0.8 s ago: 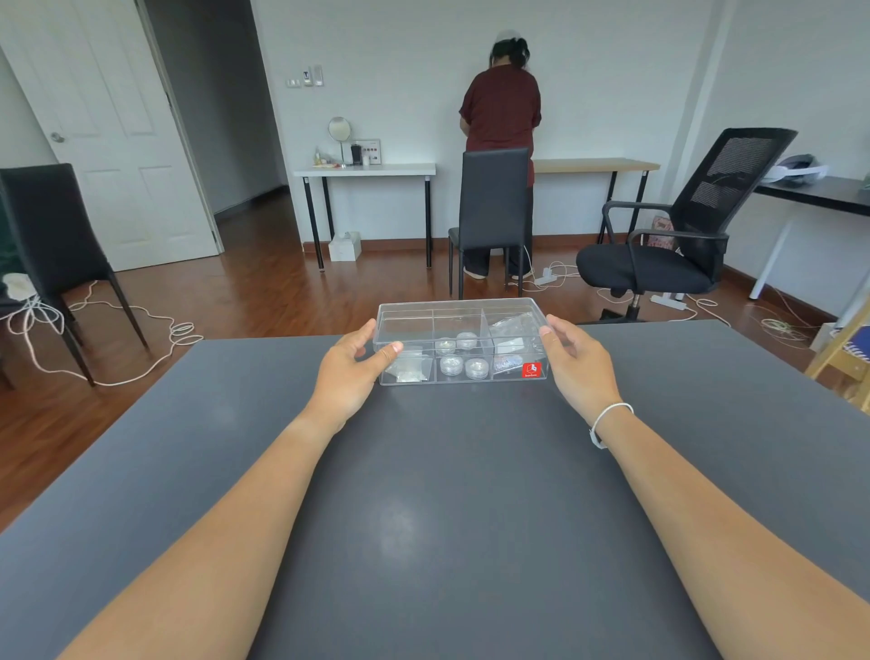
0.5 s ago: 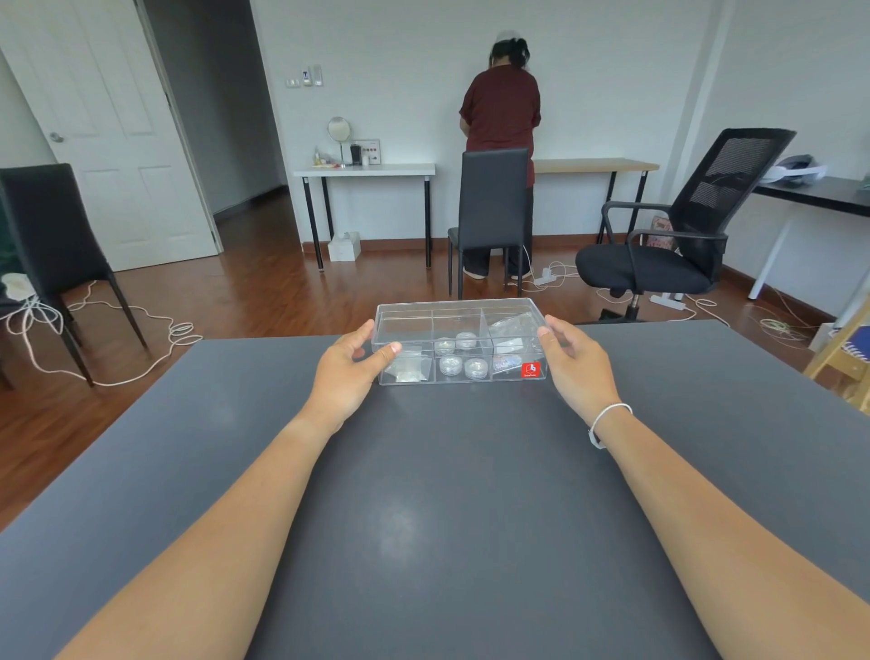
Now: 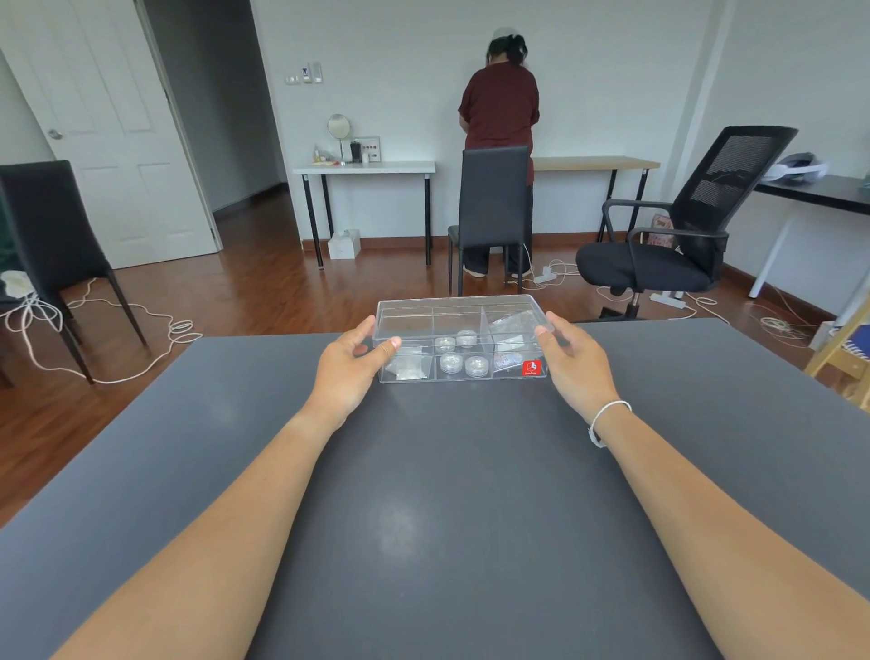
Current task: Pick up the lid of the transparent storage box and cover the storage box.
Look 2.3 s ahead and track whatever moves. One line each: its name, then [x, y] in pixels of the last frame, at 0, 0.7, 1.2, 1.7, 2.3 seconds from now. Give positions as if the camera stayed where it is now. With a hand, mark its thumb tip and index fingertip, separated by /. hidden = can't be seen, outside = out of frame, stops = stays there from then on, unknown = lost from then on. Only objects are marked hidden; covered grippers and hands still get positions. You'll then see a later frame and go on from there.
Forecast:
right hand: [539, 326]/[548, 308] [539, 327]/[549, 310] [538, 330]/[542, 320] [527, 339]/[532, 320] [524, 349]/[544, 317]

